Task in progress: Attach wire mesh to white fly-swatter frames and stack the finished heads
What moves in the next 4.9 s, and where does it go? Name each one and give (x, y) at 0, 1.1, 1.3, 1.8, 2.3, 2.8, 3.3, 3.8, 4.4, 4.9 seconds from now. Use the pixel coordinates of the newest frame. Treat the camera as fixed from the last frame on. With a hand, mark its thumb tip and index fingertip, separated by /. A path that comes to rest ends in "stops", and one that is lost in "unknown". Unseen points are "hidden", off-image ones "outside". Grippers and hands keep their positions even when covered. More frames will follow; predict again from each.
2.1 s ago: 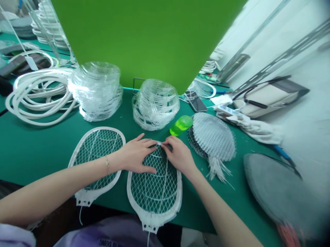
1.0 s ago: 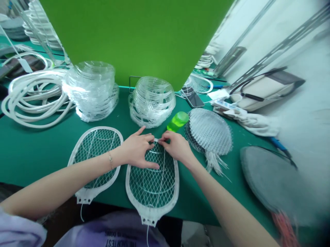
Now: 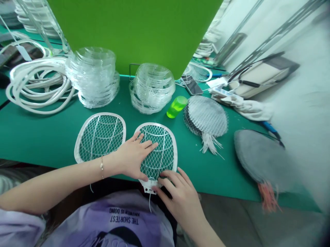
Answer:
fine gray mesh sheet with red wire: hidden hidden hidden (263, 156) (210, 153) (156, 151) (152, 151) stops
left hand: (149, 180)/(159, 143) (147, 182)/(163, 143) (140, 179)/(157, 142) (131, 176)/(144, 149) (132, 177)/(139, 147) (132, 173)/(136, 137) (134, 173)/(142, 142) (134, 174)/(143, 159) (147, 172)/(156, 166) (148, 179)/(152, 166)
right hand: (156, 183)/(158, 185) (155, 180)/(160, 178) (190, 163)/(200, 156) (294, 163)/(310, 176) unknown

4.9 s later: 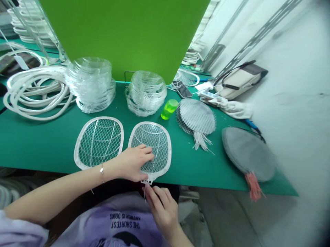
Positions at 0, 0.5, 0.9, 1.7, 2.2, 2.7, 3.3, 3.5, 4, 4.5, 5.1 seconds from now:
left hand: (147, 177)/(150, 164) (148, 178)/(151, 163) (146, 176)/(152, 162) (146, 177)/(151, 163) (146, 178)/(153, 161) (147, 178)/(154, 161) (148, 180)/(156, 159) (130, 174)/(144, 156) (98, 172)/(116, 152) (99, 170)/(115, 153) (107, 173)/(117, 160)
right hand: (151, 191)/(146, 183) (145, 188)/(138, 187) (147, 193)/(140, 192) (148, 194)/(142, 194) (149, 198)/(143, 191) (152, 193)/(149, 187) (149, 197)/(142, 193) (161, 206)/(150, 195) (120, 196)/(108, 184) (110, 187)/(100, 181) (114, 179)/(107, 179)

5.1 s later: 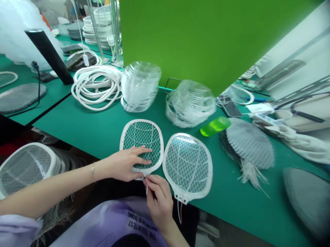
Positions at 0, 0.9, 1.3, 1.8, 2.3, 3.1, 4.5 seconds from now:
white swatter frame with lattice mesh: (142, 146) (141, 146) (139, 153) (172, 167) (203, 176) (196, 167) (198, 167)
left hand: (142, 175)/(152, 164) (139, 177)/(153, 160) (101, 161)/(104, 149) (139, 155)/(139, 149) (184, 154)/(175, 149) (179, 150)/(172, 145) (195, 185)/(200, 163)
right hand: (148, 184)/(143, 182) (146, 198)/(139, 194) (124, 173)/(121, 167) (186, 195)/(185, 194) (232, 171)/(221, 166) (214, 161)/(213, 164) (202, 154)/(220, 141)

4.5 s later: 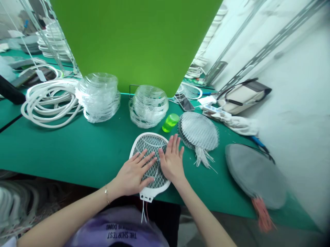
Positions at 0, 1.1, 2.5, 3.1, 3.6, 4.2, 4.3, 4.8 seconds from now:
white swatter frame with lattice mesh: (151, 163) (124, 169) stops
translucent green bottle: (171, 123) (171, 123) (171, 123) (171, 123) (169, 122) (132, 187) (145, 191) (168, 145)
left hand: (155, 180)/(158, 159) (160, 154)/(158, 134) (149, 160)/(153, 146) (148, 169)/(145, 145) (155, 165)/(154, 140) (147, 152)/(142, 131) (147, 152)/(142, 131) (147, 160)/(143, 135)
right hand: (159, 150)/(170, 136) (159, 144)/(158, 133) (131, 171)/(144, 152) (159, 158)/(167, 143) (164, 118)/(172, 112) (126, 186)/(128, 180) (136, 182)/(140, 177) (160, 139)/(168, 136)

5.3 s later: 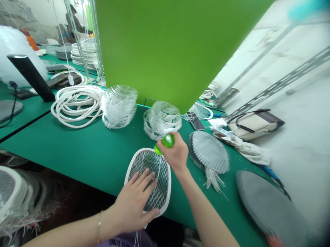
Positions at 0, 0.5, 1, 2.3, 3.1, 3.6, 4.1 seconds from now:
white swatter frame with lattice mesh: (148, 184) (148, 184) (148, 184) (140, 224) outside outside (115, 160)
white swatter frame with lattice mesh: (148, 183) (148, 183) (148, 183) (140, 220) outside outside (115, 158)
translucent green bottle: (165, 143) (136, 147) (186, 144) (182, 148) stops
left hand: (160, 208)/(160, 177) (161, 214)/(157, 181) (124, 194)/(125, 195) (111, 218)/(126, 197) (122, 244)/(131, 232) (109, 241)/outside (70, 190)/(79, 187)
right hand: (159, 140)/(165, 136) (129, 149)/(132, 143) (180, 137)/(189, 136) (166, 202)/(163, 202) outside/(144, 243) outside unknown

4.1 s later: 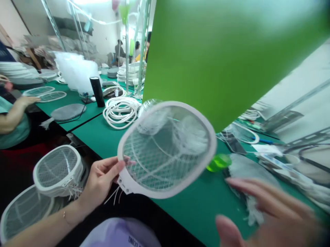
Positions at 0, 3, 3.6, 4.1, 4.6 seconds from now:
white swatter frame with lattice mesh: (166, 151) (36, 178) hidden hidden hidden
white swatter frame with lattice mesh: (166, 150) (34, 176) hidden hidden hidden
empty white oval frame: hidden hidden (143, 166) (148, 172) (148, 172)
empty white oval frame: hidden hidden (204, 193) (197, 201) (197, 201)
left hand: (132, 165)/(134, 166) (102, 152)/(112, 151) (136, 162)/(131, 146) (139, 177)/(145, 159) (145, 179)/(153, 165)

